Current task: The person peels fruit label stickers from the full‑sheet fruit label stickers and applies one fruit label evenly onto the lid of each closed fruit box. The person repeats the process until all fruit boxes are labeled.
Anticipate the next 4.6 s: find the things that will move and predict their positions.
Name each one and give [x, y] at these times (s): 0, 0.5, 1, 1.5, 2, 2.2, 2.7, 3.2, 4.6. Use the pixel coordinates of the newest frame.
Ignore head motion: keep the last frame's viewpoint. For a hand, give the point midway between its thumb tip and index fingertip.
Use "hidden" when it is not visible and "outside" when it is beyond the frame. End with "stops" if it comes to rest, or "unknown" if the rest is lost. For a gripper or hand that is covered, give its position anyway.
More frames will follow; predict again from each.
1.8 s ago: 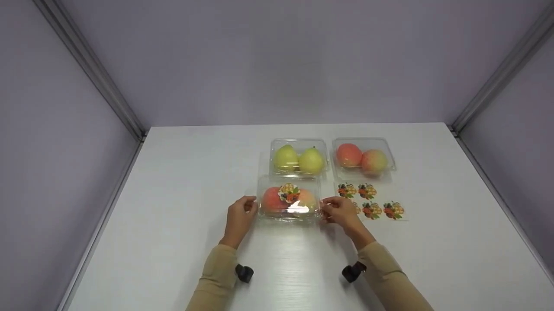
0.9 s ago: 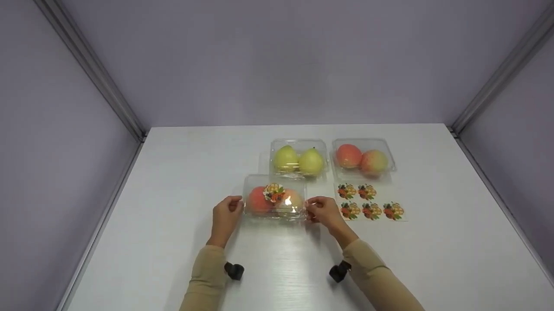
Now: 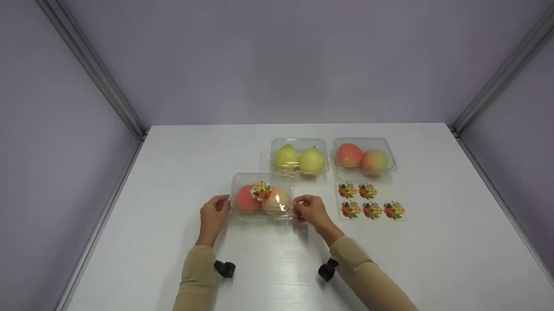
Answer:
clear plastic box of two peaches: [263, 196] [254, 197] [247, 196] [242, 195] [239, 194] [240, 194] [239, 194] [238, 189] [238, 186]
colorful fruit label sticker: [261, 191] [252, 191] [244, 190] [240, 189] [238, 188] [237, 188] [237, 187] [237, 183] [236, 181]
left hand: [230, 197] [223, 198] [215, 198] [210, 198] [208, 198] [208, 199] [210, 202] [209, 196] [235, 202]
right hand: [292, 203] [284, 202] [277, 202] [273, 200] [270, 199] [270, 199] [268, 206] [267, 202] [268, 215]

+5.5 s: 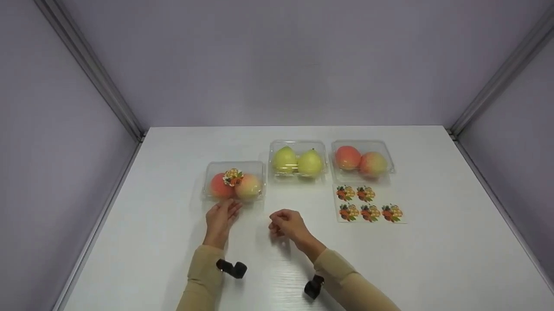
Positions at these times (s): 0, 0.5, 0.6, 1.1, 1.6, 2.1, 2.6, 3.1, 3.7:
clear plastic box of two peaches: [235, 182] [234, 179] [234, 178] [233, 174] [232, 169] [232, 165] stops
colorful fruit label sticker: [233, 177] [232, 173] [232, 173] [231, 168] [230, 163] [230, 159] stops
left hand: [235, 197] [234, 193] [234, 192] [234, 188] [234, 182] [234, 177] [233, 174] [232, 173] [239, 179]
right hand: [272, 217] [274, 219] [274, 219] [274, 220] [275, 221] [274, 222] [276, 223] [279, 220] [285, 211]

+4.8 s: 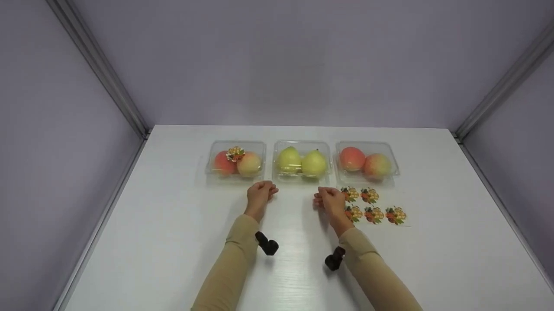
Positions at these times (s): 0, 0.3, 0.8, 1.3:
left hand: [273, 181] [276, 179] [278, 176] [282, 174]
right hand: [319, 187] [324, 181] [328, 174] [329, 173]

